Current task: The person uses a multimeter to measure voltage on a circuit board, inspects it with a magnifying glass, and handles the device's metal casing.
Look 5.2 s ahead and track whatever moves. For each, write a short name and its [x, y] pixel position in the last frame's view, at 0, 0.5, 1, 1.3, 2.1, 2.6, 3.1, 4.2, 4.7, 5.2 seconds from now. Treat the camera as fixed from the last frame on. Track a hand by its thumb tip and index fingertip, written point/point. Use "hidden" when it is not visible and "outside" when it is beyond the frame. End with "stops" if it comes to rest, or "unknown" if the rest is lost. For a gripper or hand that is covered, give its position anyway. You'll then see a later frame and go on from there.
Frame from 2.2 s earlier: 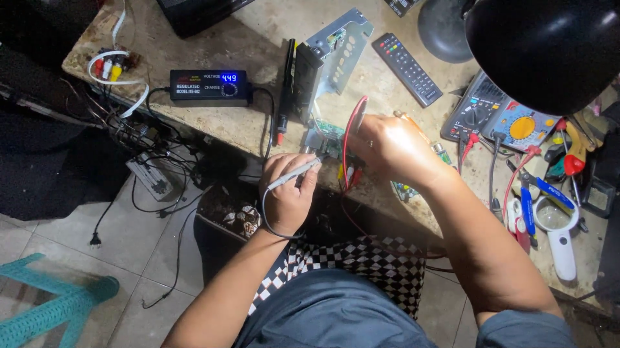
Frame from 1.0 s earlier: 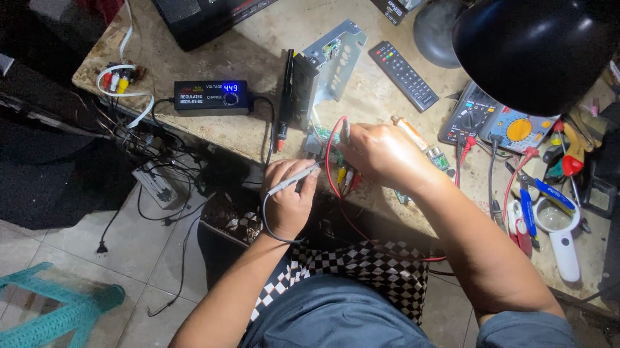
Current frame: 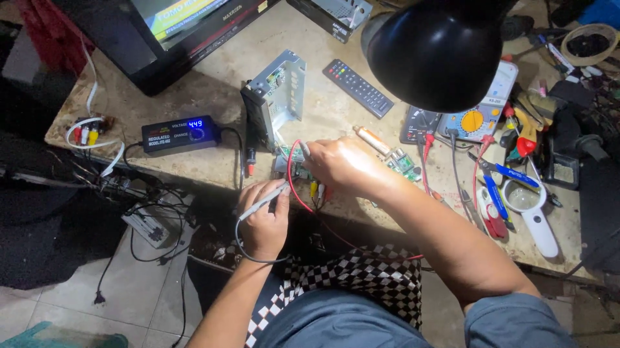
gray multimeter probe with red tip and lead: [305, 151] [312, 145] [311, 148] [308, 149] [366, 172] [433, 217] [424, 214] [422, 211] [416, 206] [416, 204]
right hand: [306, 163]/[317, 164] [313, 165]/[323, 162] [313, 163]/[321, 164] [312, 164]/[322, 165] [338, 176]/[335, 170] [419, 200]/[422, 192] [410, 198]/[412, 192] [407, 197]/[416, 188] [403, 196]/[410, 188] [403, 194]/[411, 188]

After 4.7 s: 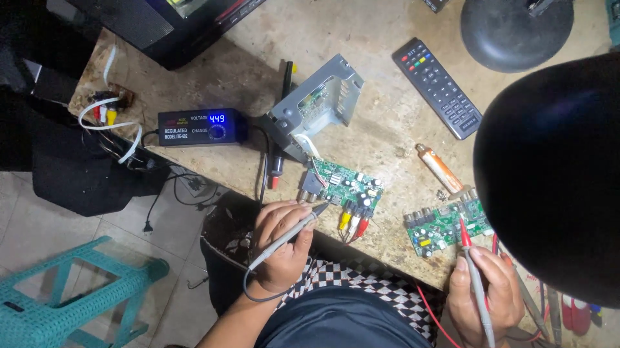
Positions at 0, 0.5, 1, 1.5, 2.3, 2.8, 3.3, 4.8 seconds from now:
gray multimeter probe with red tip and lead: [476, 282] [475, 276] [504, 254] [407, 140] [402, 137] [398, 140] [398, 142] [379, 169]
right hand: [461, 262]/[474, 253] [462, 254]/[475, 252] [484, 241]/[495, 229] [382, 152]/[378, 157] [376, 157]/[372, 161] [373, 159]/[369, 163] [375, 159]/[376, 165] [380, 168]/[373, 175]

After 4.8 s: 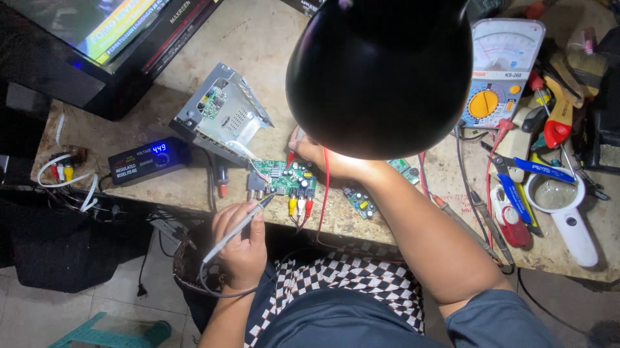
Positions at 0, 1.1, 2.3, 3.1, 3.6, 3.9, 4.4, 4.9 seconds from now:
gray multimeter probe with red tip and lead: [294, 147] [306, 122] [311, 124] [303, 126] [309, 119] [329, 103] [300, 103] [301, 112]
left hand: [258, 213]/[255, 204] [254, 207]/[251, 198] [256, 206]/[253, 198] [256, 212]/[253, 202] [246, 210]/[245, 199] [250, 208]/[242, 200] [245, 212]/[244, 199] [249, 209]/[244, 197]
right hand: [291, 145]/[292, 154] [293, 140]/[294, 151] [295, 143]/[296, 152] [292, 143]/[306, 152] [295, 143]/[296, 146] [312, 142]/[311, 141] [291, 136]/[287, 134] [292, 131]/[293, 137]

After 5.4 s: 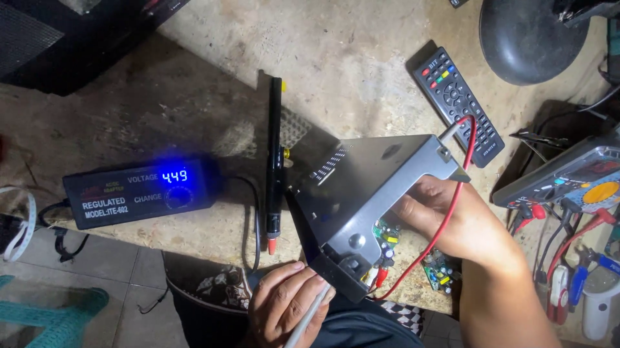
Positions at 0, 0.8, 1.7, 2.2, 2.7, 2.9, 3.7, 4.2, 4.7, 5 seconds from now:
gray multimeter probe with red tip and lead: [448, 135] [502, 177] [603, 321] outside outside outside [482, 312] [479, 309] stops
gray multimeter probe with black tip and lead: [308, 315] [299, 322] [212, 329] outside outside outside [286, 326] [279, 326] [287, 327] [287, 324]
white magnifying glass: [601, 302] [601, 302] [590, 289] outside outside [293, 331] [347, 290] [341, 290] [349, 294] [349, 290]
left hand: [329, 294]/[322, 278] [324, 290]/[317, 284] [224, 332]/[220, 308] outside outside outside [318, 317]/[309, 325] [317, 315]/[304, 324] [314, 321]/[310, 324] [318, 318]/[310, 322]
right hand: [395, 202]/[381, 194] [436, 206]/[424, 197] [586, 317]/[608, 309] outside outside outside [458, 292]/[477, 297] [455, 293]/[471, 296] [454, 296]/[469, 296] [453, 299]/[469, 294]

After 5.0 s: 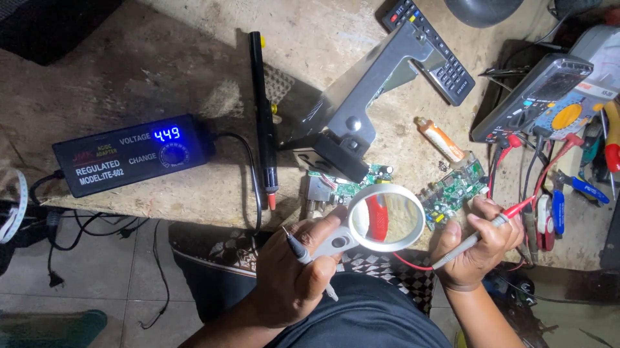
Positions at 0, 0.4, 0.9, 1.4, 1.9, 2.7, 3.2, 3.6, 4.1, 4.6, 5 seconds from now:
gray multimeter probe with black tip and lead: [309, 263] [310, 263] [313, 261] [317, 259] [316, 260] [322, 260] [326, 261] [336, 269] [348, 260] [346, 256] [347, 265]
white magnifying glass: [362, 227] [363, 226] [366, 224] [369, 223] [368, 223] [372, 227] [379, 225] [387, 232] [394, 220] [393, 216] [410, 224]
left hand: [338, 253]/[331, 258] [342, 251]/[333, 255] [344, 248]/[337, 253] [350, 246]/[340, 251] [348, 246]/[342, 247] [349, 249]/[346, 244] [361, 247]/[349, 253] [363, 253]/[354, 268] [374, 242]/[372, 239] [372, 236]/[379, 232] [376, 238]/[368, 257]
right hand: [459, 228]/[472, 222] [459, 226]/[472, 223] [458, 226]/[470, 223] [458, 226]/[470, 223] [458, 226]/[469, 224] [460, 227]/[469, 224] [458, 228]/[471, 227] [458, 229]/[471, 228] [460, 230]/[473, 230] [456, 231]/[465, 230] [450, 237]/[462, 230]

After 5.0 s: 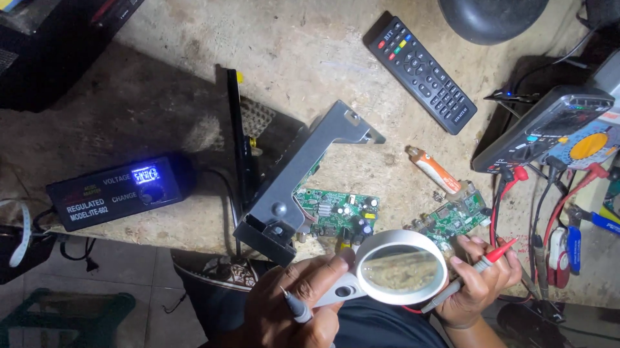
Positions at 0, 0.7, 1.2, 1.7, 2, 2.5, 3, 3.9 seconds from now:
gray multimeter probe with red tip and lead: [471, 276] [481, 264] [481, 266] [480, 266] [480, 267] [470, 278] [470, 278] outside
gray multimeter probe with black tip and lead: [304, 316] [309, 319] [311, 320] [313, 330] [311, 333] [308, 338] [312, 344] outside
white magnifying glass: [374, 277] [385, 282] [387, 284] [388, 291] [386, 295] [377, 297] [378, 300] outside
left hand: [338, 290]/[327, 309] [314, 298]/[353, 267] [331, 297]/[336, 305] [344, 309]/[333, 322] [350, 309]/[335, 324] [348, 315]/[334, 328] [348, 327]/[336, 335] outside
right hand: [441, 272]/[456, 265] [455, 258]/[459, 269] [460, 256]/[460, 269] [460, 256]/[458, 267] [451, 268]/[456, 266] [449, 266]/[457, 268] [448, 266]/[458, 267] outside

